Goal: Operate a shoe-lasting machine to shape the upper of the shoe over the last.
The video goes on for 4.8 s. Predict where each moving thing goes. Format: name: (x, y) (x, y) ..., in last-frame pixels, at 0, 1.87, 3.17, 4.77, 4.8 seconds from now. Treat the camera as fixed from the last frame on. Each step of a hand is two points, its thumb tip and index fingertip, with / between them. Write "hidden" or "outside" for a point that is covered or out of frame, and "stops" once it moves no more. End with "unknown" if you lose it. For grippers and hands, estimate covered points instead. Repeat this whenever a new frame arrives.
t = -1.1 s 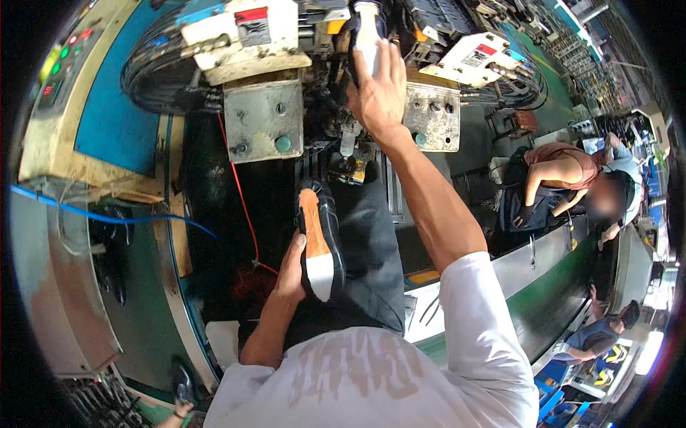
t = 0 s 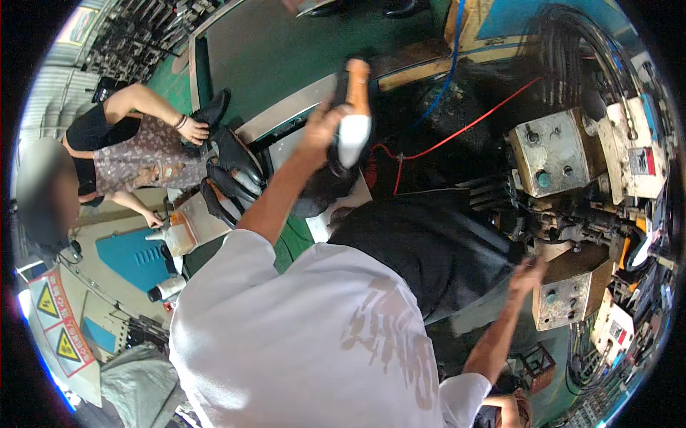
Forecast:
black lasted shoe with tan and white bottom: (641, 242) (641, 242) (641, 242) (595, 241) (584, 232)
black lasted shoe with tan and white bottom: hidden (336, 403) (431, 371) (620, 272) (619, 269)
left hand: (347, 109)/(336, 96) (483, 258)/(491, 264) (469, 371)/(481, 378) (564, 176)/(556, 208) (551, 170)/(544, 201)
right hand: (544, 257)/(543, 251) (321, 382)/(328, 397) (422, 355)/(421, 361) (581, 257)/(608, 252) (581, 254)/(607, 250)

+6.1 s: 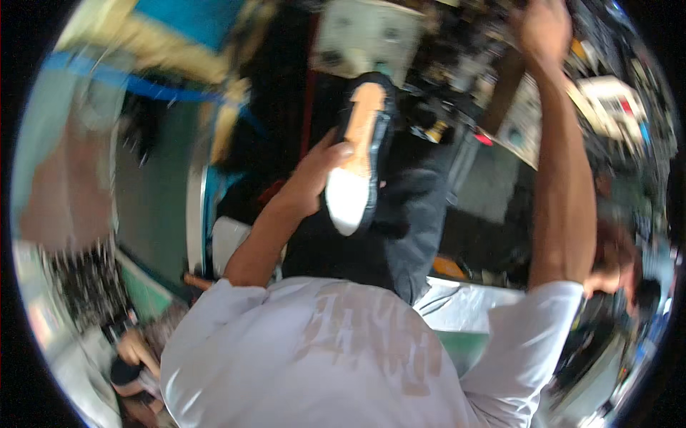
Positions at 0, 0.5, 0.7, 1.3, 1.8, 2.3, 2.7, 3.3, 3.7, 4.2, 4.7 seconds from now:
black lasted shoe with tan and white bottom: (359, 153) (190, 255) (190, 281) (203, 272) (196, 263) stops
black lasted shoe with tan and white bottom: hidden hidden hidden (547, 4) (547, 4) (547, 4) (547, 4) (547, 4) (547, 4) (524, 45) (418, 137)
left hand: (348, 147)/(362, 143) (186, 235)/(181, 236) (191, 240)/(183, 246) (184, 239)/(172, 232) (369, 165)/(367, 145) (369, 153)/(368, 141) (350, 146)/(347, 137) (366, 145)/(363, 135) (362, 74)/(361, 70) (515, 10)/(517, 33) (423, 143)/(402, 71)
right hand: (523, 13)/outside (429, 164)/(432, 148) (428, 165)/(431, 151) (414, 163)/(424, 148) (408, 166)/(415, 155) (414, 171)/(426, 160) (397, 161)/(407, 148) (414, 159)/(425, 146) (403, 163)/(414, 151) (409, 163)/(418, 152) (422, 165)/(431, 153)

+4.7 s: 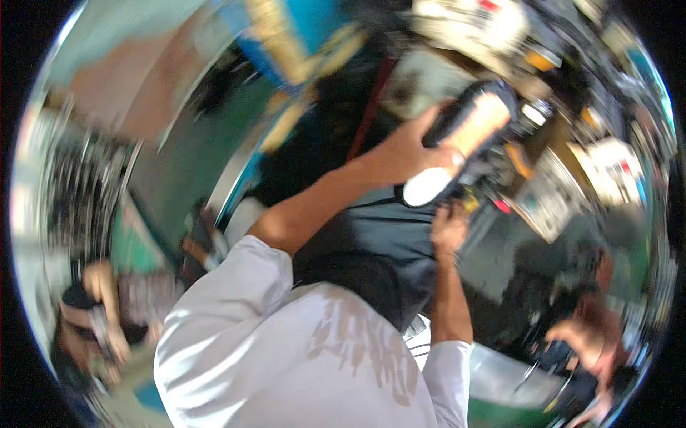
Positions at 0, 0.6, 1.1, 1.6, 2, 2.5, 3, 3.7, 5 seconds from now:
black lasted shoe with tan and white bottom: (459, 142) (185, 306) (196, 324) (198, 315) stops
left hand: (458, 156)/(452, 107) (183, 299)/(176, 309) (191, 297)/(187, 305) (377, 270)/(380, 252) (378, 246)/(380, 229) (376, 242)/(379, 231) (350, 238)/(370, 250) (342, 237)/(347, 235) (429, 235)/(421, 232)
right hand: (443, 208)/(452, 200) (423, 198)/(425, 176) (433, 168)/(436, 153) (401, 185)/(405, 173) (509, 141)/(516, 126) (497, 123)/(506, 123) (511, 128)/(521, 120) (512, 122)/(519, 117) (527, 118)/(535, 119)

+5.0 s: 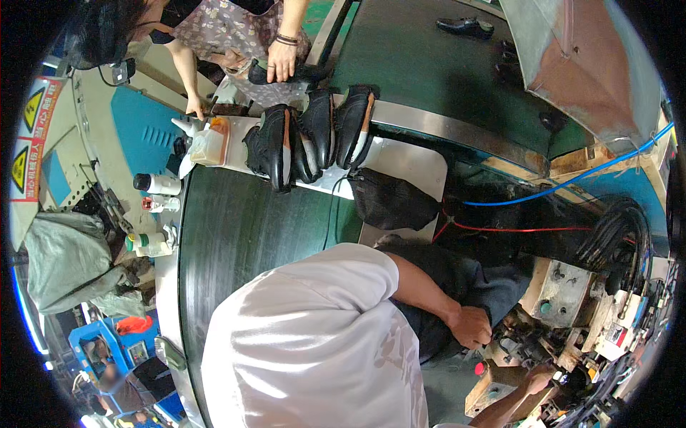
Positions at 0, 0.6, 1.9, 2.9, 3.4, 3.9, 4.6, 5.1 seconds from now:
right hand: (549, 360)/(548, 364) (545, 365)/(555, 361) (546, 356)/(549, 359) (548, 348)/(555, 351) (543, 362)/(550, 367) (544, 354)/(548, 360) (542, 357)/(547, 362) (540, 352)/(539, 360)

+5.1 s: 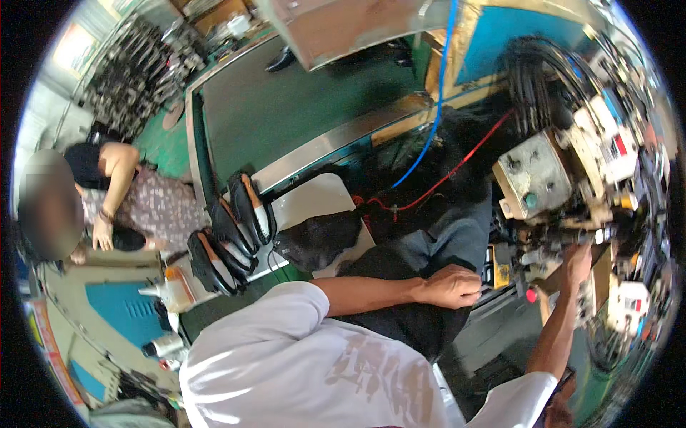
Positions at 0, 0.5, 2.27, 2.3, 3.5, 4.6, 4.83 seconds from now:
left hand: (470, 290)/(457, 285) (470, 292)/(453, 287) (481, 283)/(473, 280) (482, 284)/(473, 280) (476, 285)/(464, 281) (476, 285)/(466, 282) (479, 289)/(472, 284)
right hand: (562, 226)/(570, 231) (566, 227)/(570, 232) (574, 219)/(585, 215) (574, 221)/(585, 217) (569, 226)/(575, 234) (569, 225)/(581, 225) (574, 230)/(584, 230)

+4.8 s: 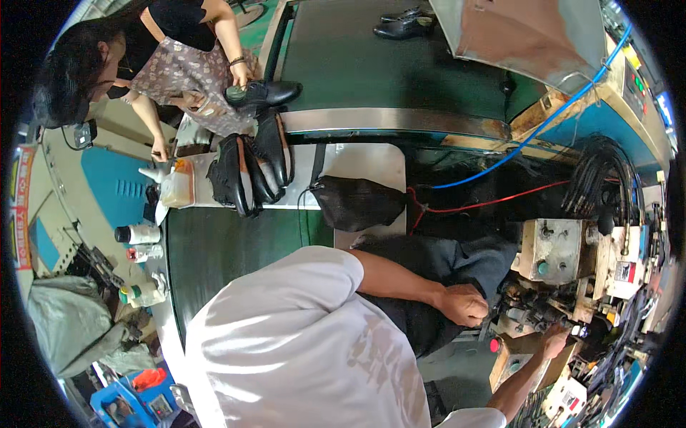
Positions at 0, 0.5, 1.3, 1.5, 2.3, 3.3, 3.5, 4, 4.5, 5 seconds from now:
right hand: (559, 321)/(565, 326) (561, 314)/(566, 321) (559, 303)/(562, 312) (560, 323)/(567, 326) (559, 314)/(566, 316) (563, 312)/(564, 317) (563, 313)/(564, 320) (560, 308)/(563, 314) stops

